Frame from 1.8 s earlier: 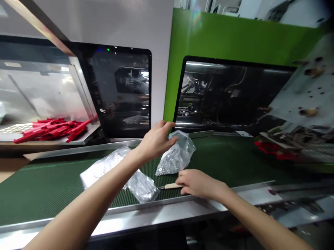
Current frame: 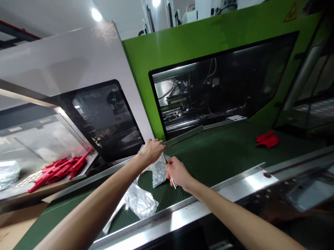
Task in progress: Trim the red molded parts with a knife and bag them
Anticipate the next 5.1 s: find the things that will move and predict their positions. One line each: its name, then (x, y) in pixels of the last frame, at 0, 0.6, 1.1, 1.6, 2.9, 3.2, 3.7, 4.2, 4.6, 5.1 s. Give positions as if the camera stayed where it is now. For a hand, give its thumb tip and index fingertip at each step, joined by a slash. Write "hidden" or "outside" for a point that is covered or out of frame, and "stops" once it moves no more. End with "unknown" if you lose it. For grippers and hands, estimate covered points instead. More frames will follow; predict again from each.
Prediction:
clear bag of small metal parts: (159, 172) (158, 170) (160, 169) (159, 169) (152, 171) (156, 173) (155, 174) (154, 176) (153, 175) (151, 174)
slim utility knife: (169, 171) (168, 171) (172, 170) (168, 171) (170, 172) (173, 168) (167, 177) (162, 184) (157, 193) (158, 191)
left hand: (162, 153)/(162, 150) (159, 153)/(159, 149) (161, 154)/(161, 152) (160, 151)/(159, 150) (155, 145)/(156, 145) (157, 155)/(156, 149) (147, 164)/(147, 161) (147, 164)/(150, 164) (147, 162)/(150, 162) (147, 164)/(152, 161)
right hand: (163, 161)/(164, 164) (161, 161)/(162, 165) (164, 162)/(165, 167) (161, 163)/(162, 166) (159, 164)/(160, 168) (167, 164)/(168, 169) (161, 175)/(163, 178) (152, 175)/(154, 180) (148, 177)/(149, 182) (148, 181)/(149, 186)

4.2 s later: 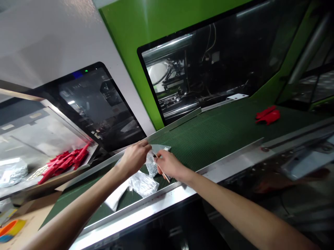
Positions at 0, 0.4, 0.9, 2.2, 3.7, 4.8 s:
clear bag of small metal parts: (152, 161) (151, 160) (149, 159) hidden (143, 171) (174, 151)
slim utility knife: (160, 167) (156, 176) (157, 174) (151, 169) (156, 156) (189, 129)
right hand: (150, 160)/(153, 165) (146, 162)/(148, 167) (147, 166)/(148, 171) (149, 175)/(154, 173) (149, 161)/(151, 162) (184, 134)/(186, 135)

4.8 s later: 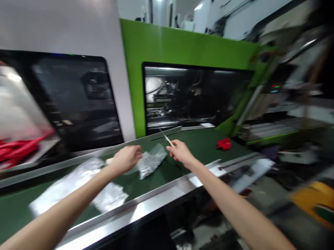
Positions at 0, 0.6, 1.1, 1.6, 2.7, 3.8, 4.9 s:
clear bag of small metal parts: (151, 161) (156, 155) (156, 155) (152, 160) (154, 157) (157, 157) (153, 158)
slim utility knife: (170, 142) (300, 189) (296, 202) (153, 174) (147, 175) (147, 170) (140, 164)
empty clear plastic bag piece: hidden hidden hidden hidden hidden (145, 155) (138, 158)
right hand: (164, 145)/(165, 147) (316, 205)/(304, 191) (267, 199)/(267, 189) (156, 182)/(149, 166) (148, 175)/(142, 163) (148, 175)/(143, 162) (138, 174)/(139, 160)

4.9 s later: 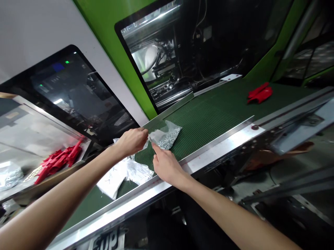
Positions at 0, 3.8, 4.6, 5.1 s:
clear bag of small metal parts: (166, 136) (156, 143) (160, 140) (141, 136)
slim utility knife: (153, 145) hidden (190, 155) (171, 156)
empty clear plastic bag piece: (146, 141) (64, 200) stops
left hand: (148, 139)/(145, 137) (129, 165)/(133, 160) (155, 133)/(154, 135) (140, 128)/(143, 129)

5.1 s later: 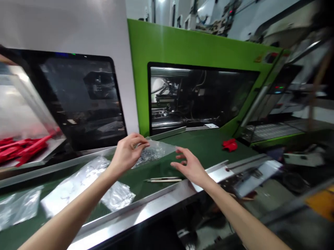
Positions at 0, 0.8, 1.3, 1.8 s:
clear bag of small metal parts: (152, 152) hidden outside outside

